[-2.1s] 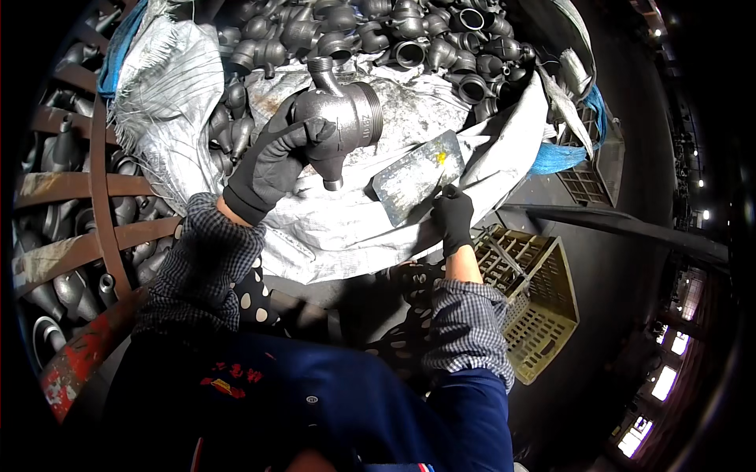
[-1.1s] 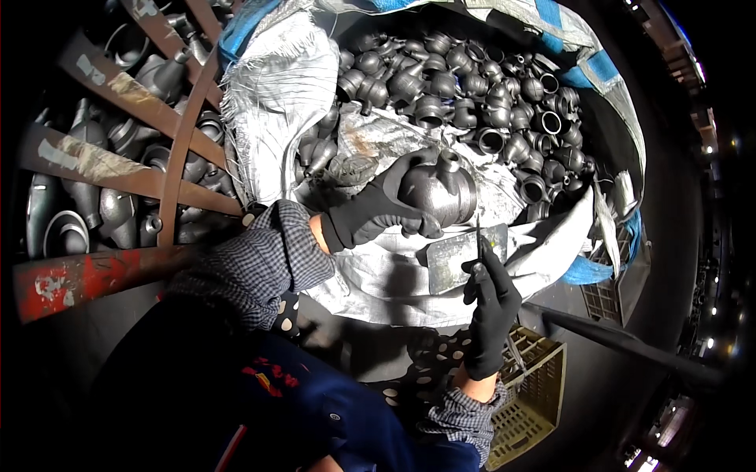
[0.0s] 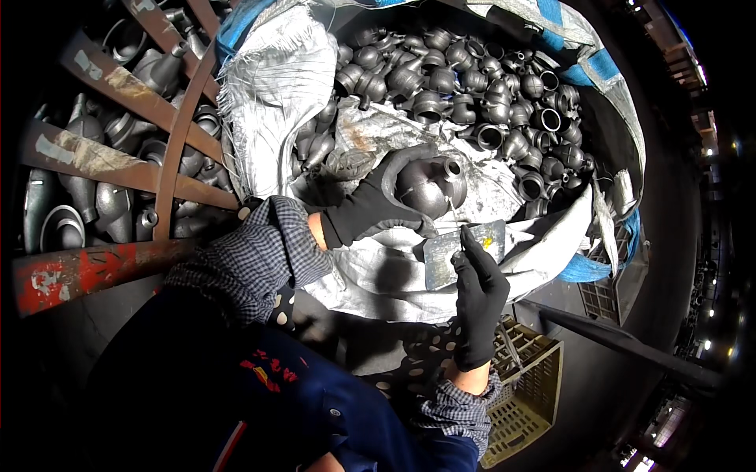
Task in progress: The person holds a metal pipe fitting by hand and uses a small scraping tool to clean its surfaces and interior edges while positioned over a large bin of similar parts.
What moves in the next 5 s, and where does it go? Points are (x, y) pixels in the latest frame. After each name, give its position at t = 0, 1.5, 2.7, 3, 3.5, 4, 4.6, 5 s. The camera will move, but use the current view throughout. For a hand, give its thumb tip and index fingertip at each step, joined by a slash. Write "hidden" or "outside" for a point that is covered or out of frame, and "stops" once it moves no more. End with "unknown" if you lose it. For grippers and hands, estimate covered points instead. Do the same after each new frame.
small thin metal scraper: (459, 227) (455, 223) (449, 222) (442, 220) (449, 222) (447, 223) (442, 225) (439, 227)
left hand: (426, 228)/(428, 151) (419, 230)/(427, 156) (422, 235)/(434, 168) (419, 231)/(433, 170) (419, 234)/(437, 171) (418, 232)/(436, 174) (421, 238)/(429, 174) (420, 230)/(430, 167)
right hand: (461, 261)/(467, 234) (463, 265)/(463, 230) (457, 264)/(459, 230) (446, 257)/(452, 227) (458, 266)/(460, 232) (452, 262)/(459, 230) (449, 261)/(453, 230) (449, 263)/(449, 233)

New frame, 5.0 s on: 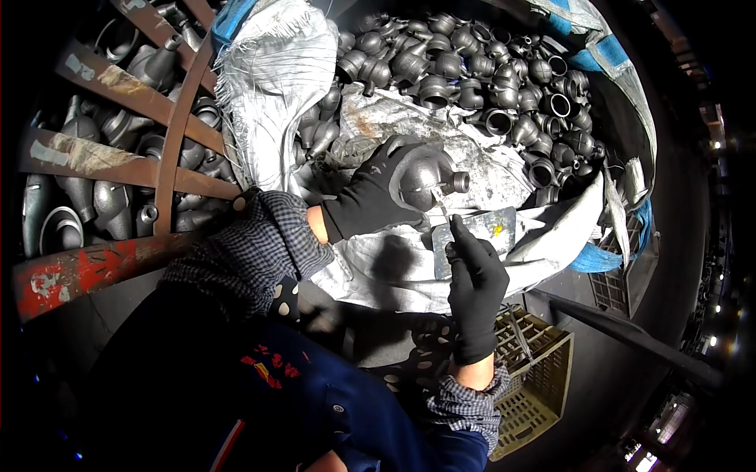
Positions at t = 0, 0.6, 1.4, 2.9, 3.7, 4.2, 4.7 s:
gray cast metal pipe fitting: (428, 182) (432, 184) (430, 188) (442, 210) (444, 212) (452, 216) (446, 207)
small thin metal scraper: (446, 214) (458, 221) (454, 223) (489, 221) (497, 224) (501, 228) (481, 202)
left hand: (427, 217)/(437, 151) (420, 216)/(433, 153) (425, 225)/(441, 157) (439, 214)/(451, 186) (431, 195)/(448, 184) (441, 197)/(457, 175) (435, 243)/(451, 170)
right hand: (457, 251)/(458, 220) (471, 257)/(472, 223) (463, 258)/(465, 221) (454, 244)/(447, 237) (461, 242)/(460, 233) (482, 237)/(476, 232) (449, 217)/(454, 195)

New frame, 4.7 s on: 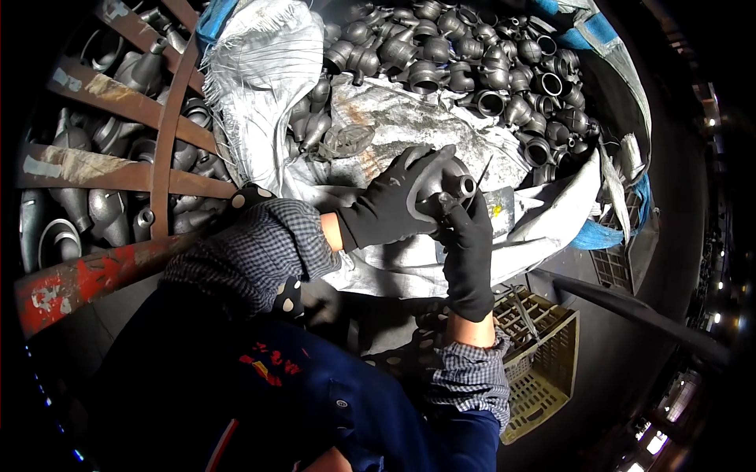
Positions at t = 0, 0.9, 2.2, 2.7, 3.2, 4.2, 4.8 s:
gray cast metal pipe fitting: (444, 189) (434, 182) (432, 173) (438, 179) (442, 201) (415, 249) (421, 182)
small thin metal scraper: (480, 182) (484, 184) (434, 200) (520, 196) (502, 178) (461, 183) (461, 208)
left hand: (436, 226)/(447, 152) (428, 216)/(439, 149) (430, 204)/(437, 147) (430, 216)/(445, 148) (438, 235)/(454, 170) (421, 241)/(426, 243) (409, 155)/(421, 163)
right hand: (449, 199)/(451, 177) (456, 195)/(450, 179) (439, 221)/(430, 190) (493, 204)/(491, 187) (496, 177)/(504, 159) (443, 189)/(432, 207) (434, 217)/(470, 178)

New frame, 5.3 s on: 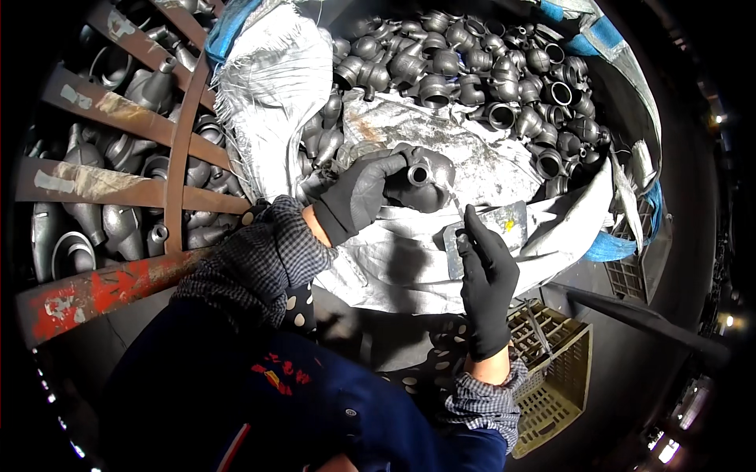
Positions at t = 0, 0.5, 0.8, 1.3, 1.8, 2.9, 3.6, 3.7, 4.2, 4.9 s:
small thin metal scraper: (461, 209) (451, 205) (459, 208) (445, 218) (455, 210) (450, 202) (452, 204) (445, 204) (444, 204) (451, 209)
left hand: (405, 155)/(423, 159) (398, 157)/(417, 163) (395, 156)/(412, 160) (396, 152)/(417, 153) (396, 156)/(411, 148) (391, 152)/(411, 154) (396, 155)/(413, 152) (399, 156)/(416, 149) (394, 156)/(412, 148) (402, 159)/(420, 152)
right hand: (466, 242)/(471, 211) (459, 239)/(465, 209) (463, 242)/(470, 212) (464, 244)/(449, 231) (461, 244)/(462, 217) (460, 243)/(457, 205) (455, 243)/(465, 207) (449, 247)/(457, 207) (444, 240)/(456, 207) (452, 243)/(461, 210)

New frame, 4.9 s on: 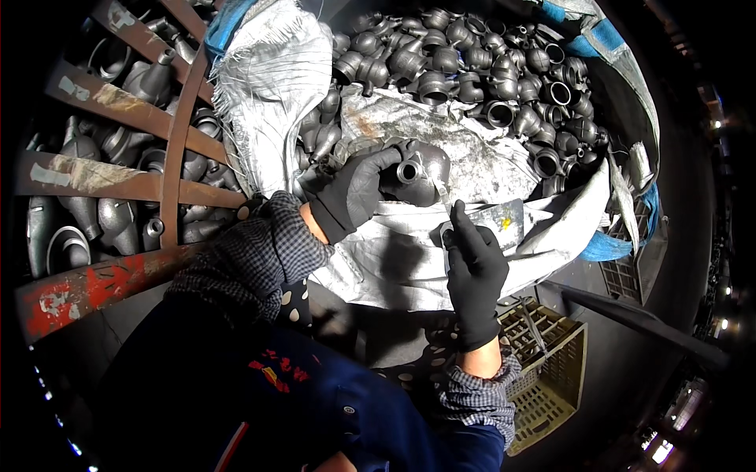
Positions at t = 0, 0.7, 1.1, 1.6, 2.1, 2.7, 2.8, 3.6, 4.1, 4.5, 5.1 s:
gray cast metal pipe fitting: (418, 172) (420, 173) (418, 170) (417, 170) (420, 173) (426, 193) (427, 194) (433, 198) (434, 204) (437, 209) (428, 198)
small thin metal scraper: (450, 205) (443, 217) (454, 206) (449, 207) (479, 200) (475, 175) (477, 174) (483, 182) (469, 199) (501, 197) (460, 209)
left hand: (402, 155)/(420, 148) (397, 154)/(416, 152) (396, 148)/(415, 146) (397, 152)/(415, 149) (402, 152)/(418, 147) (412, 168)/(425, 172) (414, 167)/(429, 172) (421, 171)/(434, 180) (423, 173)/(439, 175) (430, 181)/(444, 181) (410, 165)/(430, 164)
right hand: (450, 240)/(460, 206) (455, 242)/(448, 219) (460, 242)/(465, 211) (453, 248)/(457, 209) (470, 229)/(484, 199) (449, 198)/(459, 180) (451, 196)/(460, 178) (459, 203)/(467, 181) (447, 208)/(464, 183) (456, 213)/(475, 187) (450, 222)/(467, 188)

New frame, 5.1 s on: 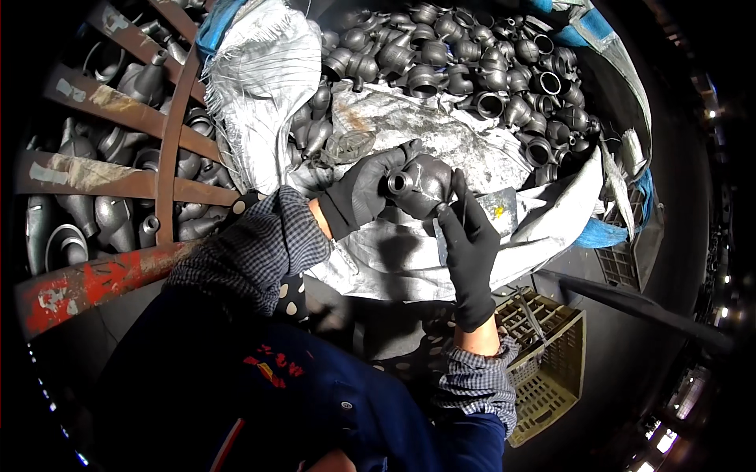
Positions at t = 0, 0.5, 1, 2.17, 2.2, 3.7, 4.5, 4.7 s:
gray cast metal pipe fitting: (419, 186) (417, 179) (417, 177) (441, 217) (440, 217) (436, 186) (425, 188) (424, 186)
small thin metal scraper: (451, 196) (434, 203) (463, 207) (503, 182) (503, 179) (490, 192) (459, 198) (466, 200)
left hand: (401, 155)/(421, 153) (403, 141)/(414, 152) (404, 147)/(419, 151) (426, 238)/(434, 226) (426, 240)/(433, 228) (414, 169)/(436, 170) (405, 155)/(426, 161) (406, 161)/(426, 168)
right hand: (442, 209)/(458, 176) (425, 234)/(433, 193) (436, 220)/(438, 197) (491, 179)/(499, 164) (492, 179)/(502, 164) (490, 208)/(491, 184) (465, 239)/(470, 203) (472, 241)/(478, 206)

